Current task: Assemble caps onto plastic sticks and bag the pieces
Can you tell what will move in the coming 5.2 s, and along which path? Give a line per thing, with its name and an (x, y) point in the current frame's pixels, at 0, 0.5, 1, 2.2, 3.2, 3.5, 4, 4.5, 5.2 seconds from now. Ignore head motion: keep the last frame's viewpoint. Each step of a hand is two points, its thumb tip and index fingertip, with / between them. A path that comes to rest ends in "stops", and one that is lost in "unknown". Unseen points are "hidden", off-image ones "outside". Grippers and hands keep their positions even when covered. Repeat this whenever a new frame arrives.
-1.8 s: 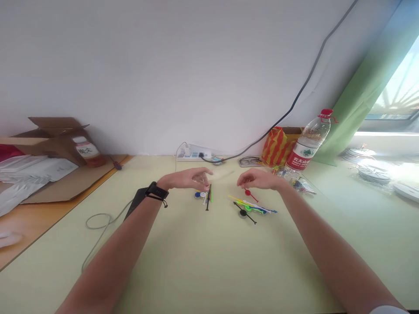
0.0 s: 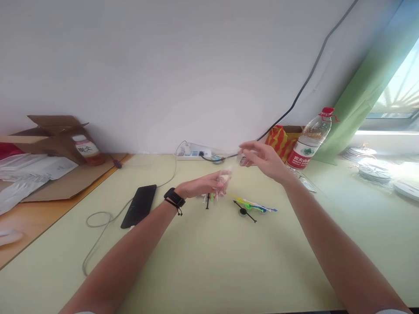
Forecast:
small clear plastic bag: (227, 170) (222, 172) (223, 180) (230, 186) (230, 184) (229, 184) (229, 184) (227, 184) (226, 182)
red plastic stick with cap: (217, 188) (215, 176) (212, 186) (233, 195) (231, 197) (231, 197) (230, 191) hidden hidden
green and yellow capped sticks: (247, 206) (247, 205) (249, 186) (242, 161) (239, 164) (240, 164) (233, 170) (230, 170) (226, 183)
left hand: (225, 186)/(235, 176) (218, 163)/(223, 168) (224, 180)/(222, 177) (233, 174)/(232, 177) (221, 173)/(231, 177) (222, 173)/(232, 172) (226, 177)/(233, 171) (232, 177)/(234, 170) (225, 173)/(226, 173)
right hand: (245, 152)/(240, 150) (237, 205)/(234, 200) (247, 181)/(246, 176) (245, 152)/(243, 150) (243, 158)/(238, 156) (243, 159)/(238, 158) (233, 156)/(240, 156) (232, 159)/(235, 159) (233, 174)/(234, 175)

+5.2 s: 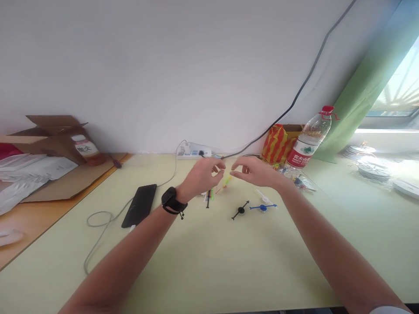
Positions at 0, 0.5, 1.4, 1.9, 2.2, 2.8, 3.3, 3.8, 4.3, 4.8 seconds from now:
small clear plastic bag: (226, 181) (231, 174) (233, 174) (231, 172) (232, 178) (233, 181) (234, 182) (230, 183) (226, 185) (229, 186)
green and yellow capped sticks: (226, 181) (233, 177) (235, 179) (231, 180) (232, 184) (236, 185) (235, 180) (231, 182) (227, 184) (227, 186)
black plastic stick with cap: (241, 210) (241, 210) (241, 210) (241, 210) (241, 210) (241, 210) (241, 210) (241, 210) (239, 209) (232, 185)
left hand: (225, 172)/(226, 172) (228, 173)/(221, 150) (229, 186)/(227, 161) (234, 189)/(235, 177) (235, 192)/(235, 186) (236, 195)/(235, 185) (237, 187)/(234, 182) unknown
right hand: (233, 172)/(234, 174) (240, 165)/(239, 169) (240, 168)/(241, 171) (238, 163)/(239, 166) (238, 181)/(242, 179) (239, 167)/(244, 174) (239, 177)/(244, 180) (237, 173)/(240, 175) (243, 216)/(234, 210) (234, 181)/(231, 181)

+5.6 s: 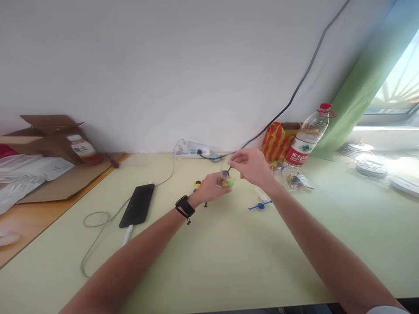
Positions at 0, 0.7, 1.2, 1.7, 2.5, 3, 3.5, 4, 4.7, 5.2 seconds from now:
black plastic stick with cap: (225, 174) (229, 184) (226, 185) (224, 185) (228, 188) (228, 188) (227, 189) stops
blue plastic stick with cap: (261, 206) (261, 206) (261, 206) (251, 197) (248, 159) (239, 161) (235, 164) (240, 154) (239, 157) (238, 158)
left hand: (232, 190)/(228, 185) (236, 192)/(233, 186) (233, 191)/(231, 185) (232, 190)/(229, 184) (235, 195)/(234, 185) (235, 197)/(234, 185) (235, 197)/(233, 185) (230, 170)/(229, 157) (226, 172)/(231, 170) (224, 168)/(232, 169)
right hand: (229, 163)/(231, 165) (228, 169)/(241, 179) (250, 182)/(255, 178) (256, 204)/(253, 199) (252, 160)/(254, 162) (240, 158)/(245, 159) (240, 158)/(238, 160) (244, 149)/(246, 151) (245, 155)/(246, 156) (245, 156)/(247, 158)

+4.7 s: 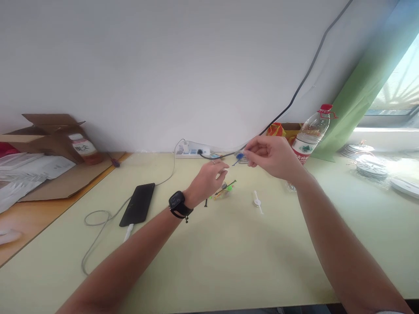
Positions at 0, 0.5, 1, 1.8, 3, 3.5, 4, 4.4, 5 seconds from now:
blue plastic stick with cap: (240, 157) (239, 158) (238, 162) (235, 177) (237, 180) (235, 181) (233, 186) (232, 188) (231, 190)
left hand: (227, 172)/(232, 170) (224, 168)/(232, 169) (233, 177)/(233, 179) (234, 180)/(236, 181) (234, 180)/(237, 182) (233, 179)/(236, 181) (233, 180)/(236, 182) (233, 179)/(234, 182) (236, 176)/(235, 181)
right hand: (245, 155)/(247, 156) (245, 156)/(247, 159) (243, 161)/(244, 163) (237, 173)/(236, 179) (243, 173)/(238, 181) (240, 172)/(239, 178) (240, 174)/(237, 180) (238, 176)/(238, 181) (229, 177)/(240, 187)

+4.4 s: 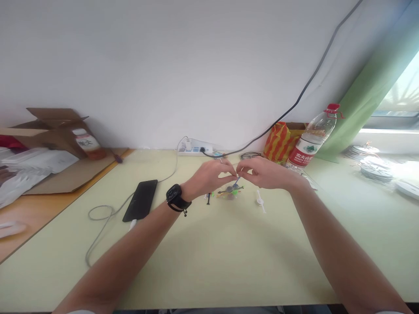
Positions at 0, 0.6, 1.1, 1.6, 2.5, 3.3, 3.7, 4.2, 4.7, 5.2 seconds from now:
white plastic stick with cap: (260, 201) (260, 201) (260, 201) (260, 201) (262, 180) (237, 171) (236, 177) (235, 181) hidden hidden
right hand: (241, 175)/(241, 180) (233, 176)/(243, 186) (234, 176)/(241, 188) (256, 163)/(261, 168) (263, 174)/(266, 174) (239, 169)/(240, 173) (236, 175)/(233, 176) (240, 173)/(235, 174) stops

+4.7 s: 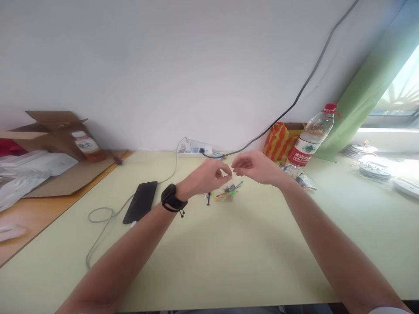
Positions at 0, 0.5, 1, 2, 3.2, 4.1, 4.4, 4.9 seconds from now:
small clear plastic bag: (227, 189) (227, 189) (228, 190) (228, 192) (229, 196) (227, 216) (229, 218) (229, 214)
green and yellow capped sticks: (231, 194) (232, 193) (233, 193) (232, 197) (234, 201) (235, 221) stops
black plastic stick with cap: (227, 191) (227, 191) (227, 192) (226, 192) (228, 195) (227, 216) stops
blue plastic stick with cap: (232, 188) (233, 188) (232, 189) (232, 192) (234, 196) (234, 214) stops
white plastic stick with cap: hidden hidden hidden hidden (228, 191) (229, 208) stops
left hand: (234, 179)/(234, 181) (232, 178)/(231, 180) (232, 178)/(230, 180) (229, 176)/(229, 182) (232, 182)/(232, 172) (229, 194)/(227, 196) (226, 194)/(226, 196) (219, 192)/(222, 190)
right hand: (238, 172)/(233, 172) (239, 174)/(236, 172) (237, 172)/(236, 170) (226, 183)/(233, 190) (244, 185)/(241, 186) (236, 204)/(234, 203) (238, 198)/(235, 201) (247, 192)/(241, 191)

